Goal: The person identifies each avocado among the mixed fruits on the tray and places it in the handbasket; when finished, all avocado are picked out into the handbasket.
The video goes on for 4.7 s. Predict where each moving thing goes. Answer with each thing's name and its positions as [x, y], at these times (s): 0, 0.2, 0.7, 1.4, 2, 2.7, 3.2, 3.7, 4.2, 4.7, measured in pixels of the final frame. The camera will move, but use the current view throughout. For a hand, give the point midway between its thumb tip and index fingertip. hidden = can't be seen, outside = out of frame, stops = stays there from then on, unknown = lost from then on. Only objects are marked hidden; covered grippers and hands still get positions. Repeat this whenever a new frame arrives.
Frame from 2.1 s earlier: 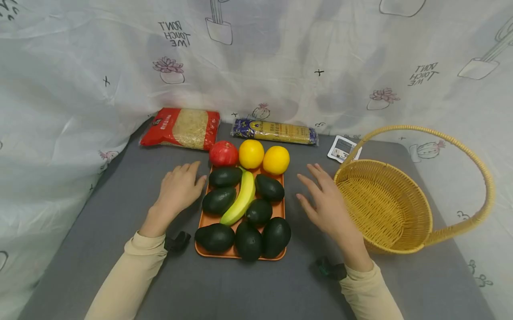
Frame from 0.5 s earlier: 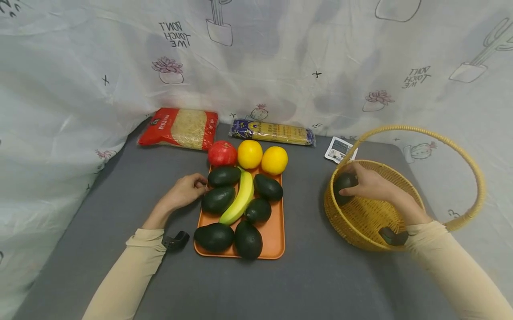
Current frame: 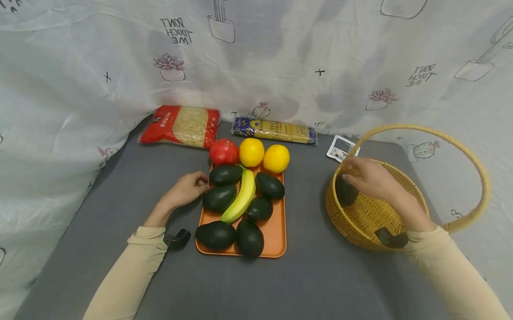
dark green avocado: [259, 210] [259, 210] [259, 210] [290, 200] [371, 171] [361, 176] [367, 182] stops
dark green avocado: [270, 185] [270, 185] [270, 185] [270, 185] [270, 185] [270, 185] [270, 185] [267, 184] [311, 173] [392, 175]
right hand: [340, 172] [316, 181] [259, 215] [287, 201] [370, 170] [361, 174] [299, 171] [260, 188] [306, 174] [391, 174]

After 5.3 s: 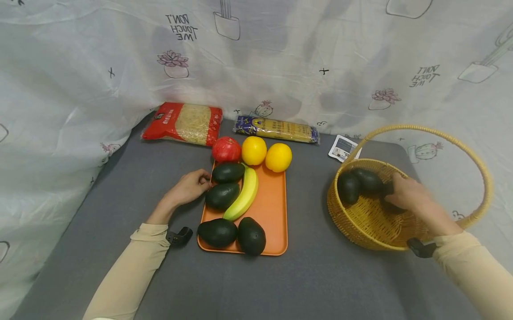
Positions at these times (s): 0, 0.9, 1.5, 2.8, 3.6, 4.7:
dark green avocado: [393, 196] [407, 224] stops
dark green avocado: [251, 236] [252, 236] [265, 227] [386, 200] stops
dark green avocado: [217, 233] [217, 233] [217, 233] [217, 233] [217, 233] [363, 193]
right hand: [391, 188] [244, 237] [258, 229] [376, 186] [211, 242] [362, 194]

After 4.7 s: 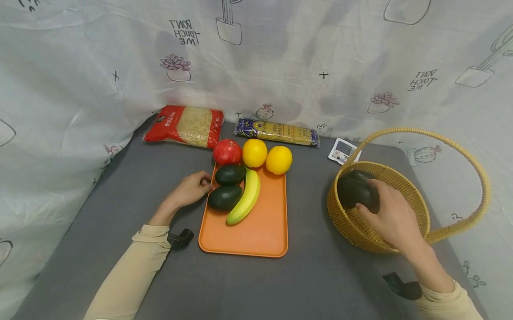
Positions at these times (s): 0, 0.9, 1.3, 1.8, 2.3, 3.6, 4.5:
dark green avocado: [362, 195] [357, 208] [355, 214] stops
dark green avocado: [225, 197] [225, 197] [225, 197] [222, 199] [321, 179] [371, 220] [376, 224]
right hand: [361, 196] [320, 186] [230, 196] [217, 202] [317, 181] [347, 191] [218, 179]

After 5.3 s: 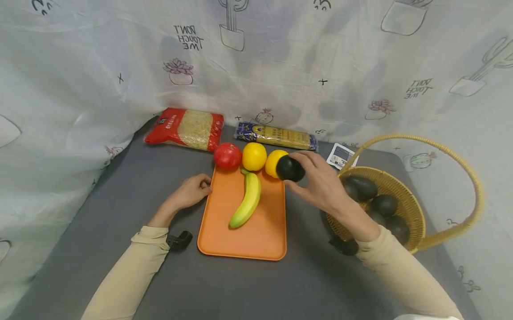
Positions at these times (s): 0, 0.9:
dark green avocado: [290, 169] [367, 203]
right hand: [286, 170] [372, 201]

